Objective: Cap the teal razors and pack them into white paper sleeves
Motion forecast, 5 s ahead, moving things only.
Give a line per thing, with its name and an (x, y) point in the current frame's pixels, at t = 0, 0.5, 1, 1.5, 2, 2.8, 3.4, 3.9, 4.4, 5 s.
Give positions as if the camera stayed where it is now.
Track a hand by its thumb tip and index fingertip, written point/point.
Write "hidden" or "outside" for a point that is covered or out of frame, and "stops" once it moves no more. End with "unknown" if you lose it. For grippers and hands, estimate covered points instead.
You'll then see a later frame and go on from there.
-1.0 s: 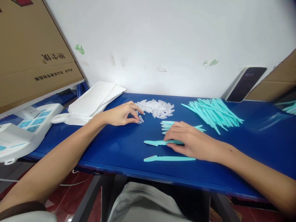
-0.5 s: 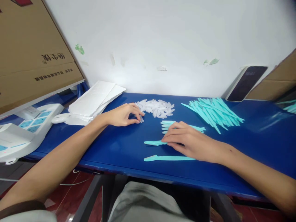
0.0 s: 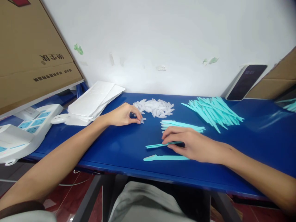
pair of teal razors: (165, 144) (167, 140) (167, 132) (169, 117) (170, 117) (166, 120) (166, 123) (181, 120) hidden hidden
translucent razor caps: (142, 120) (143, 121) (145, 124) (152, 117) (156, 121) (160, 119) (161, 122) hidden hidden hidden
translucent razor cap: hidden hidden hidden hidden hidden hidden hidden hidden (136, 113) (151, 132)
left hand: (142, 123)/(142, 124) (144, 124)/(145, 122) (145, 127)/(145, 126) (153, 123)/(152, 118) (155, 125)/(156, 120) (163, 123)/(161, 120) (162, 125)/(163, 121) (139, 109)/(139, 109) (133, 114)/(137, 113) (152, 135)/(154, 133)
right hand: (169, 146)/(162, 148) (172, 139)/(162, 140) (174, 131)/(163, 132) (180, 120)/(169, 119) (180, 119)/(169, 118) (174, 124)/(166, 120) (177, 125)/(165, 122) (184, 122)/(176, 120) (181, 127)/(179, 127) (173, 156)/(175, 155)

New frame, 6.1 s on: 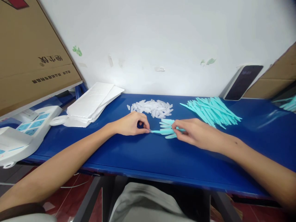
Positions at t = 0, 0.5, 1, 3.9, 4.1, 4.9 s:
translucent razor cap: (151, 131) (158, 126) hidden hidden hidden hidden
bunch of capped teal razors: (176, 128) (176, 128) (176, 128) (201, 109) (204, 106) (195, 104)
white paper sleeve: (91, 100) (91, 100) (91, 100) hidden (114, 81) (116, 82)
left hand: (150, 132)/(150, 133) (157, 127)/(156, 127) (132, 103)/(132, 99) unknown
right hand: (175, 132)/(176, 135) (172, 129)/(171, 131) (187, 123)/(192, 128) (177, 110)/(186, 119) (184, 104)/(188, 113) (179, 108)/(186, 117)

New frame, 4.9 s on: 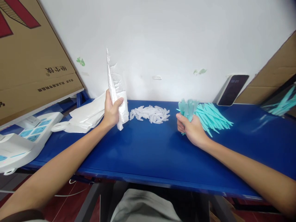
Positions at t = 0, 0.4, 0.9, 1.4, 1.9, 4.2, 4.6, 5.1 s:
bunch of capped teal razors: (187, 111) (189, 114) (175, 121) (169, 127) (169, 124) hidden hidden hidden
white paper sleeve: (117, 91) (116, 91) (123, 100) (127, 102) (128, 106) hidden hidden hidden
stack of white paper sleeves: (90, 114) (90, 114) (90, 114) (90, 114) (90, 114) (90, 114) (90, 114) (95, 108)
left hand: (123, 97)/(118, 89) (121, 95)/(126, 95) (129, 96)/(132, 98) (136, 102)/(140, 102) (148, 114)/(148, 105) unknown
right hand: (174, 114)/(181, 122) (175, 114)/(180, 123) (166, 126)/(175, 131) (167, 129)/(172, 132) (173, 125)/(173, 125) unknown

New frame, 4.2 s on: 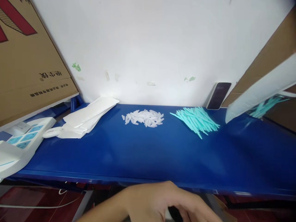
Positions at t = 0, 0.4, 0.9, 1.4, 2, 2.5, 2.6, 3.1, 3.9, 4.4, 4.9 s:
stack of white paper sleeves: (89, 117) (89, 117) (92, 113) (93, 110) (88, 116) stops
bunch of uncapped teal razors: hidden hidden hidden hidden hidden hidden hidden hidden (187, 119) (185, 137) (158, 145)

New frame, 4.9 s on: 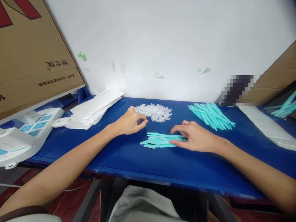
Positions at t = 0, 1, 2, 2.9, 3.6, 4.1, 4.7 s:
left hand: (147, 121)/(143, 126) (154, 141)/(145, 136) (161, 138)/(153, 130) (161, 153)/(167, 127) (155, 142)/(161, 123) (155, 135)/(160, 123) (155, 135)/(160, 122)
right hand: (170, 142)/(171, 136) (170, 143)/(169, 142) (169, 151)/(165, 147) (170, 153)/(162, 152) (169, 154)/(163, 152) (170, 149)/(163, 144) (170, 147)/(165, 146)

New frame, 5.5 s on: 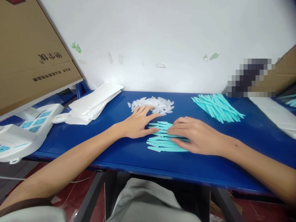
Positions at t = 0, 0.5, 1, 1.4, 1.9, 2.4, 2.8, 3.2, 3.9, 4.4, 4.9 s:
right hand: (173, 139)/(168, 139) (172, 139)/(166, 136) (173, 135)/(169, 135) (172, 154)/(163, 149) (172, 151)/(163, 143) (172, 149)/(164, 141) (172, 145)/(165, 136) (172, 143)/(164, 134) (205, 108)/(205, 105) (214, 101)/(212, 99) (211, 98)/(205, 98)

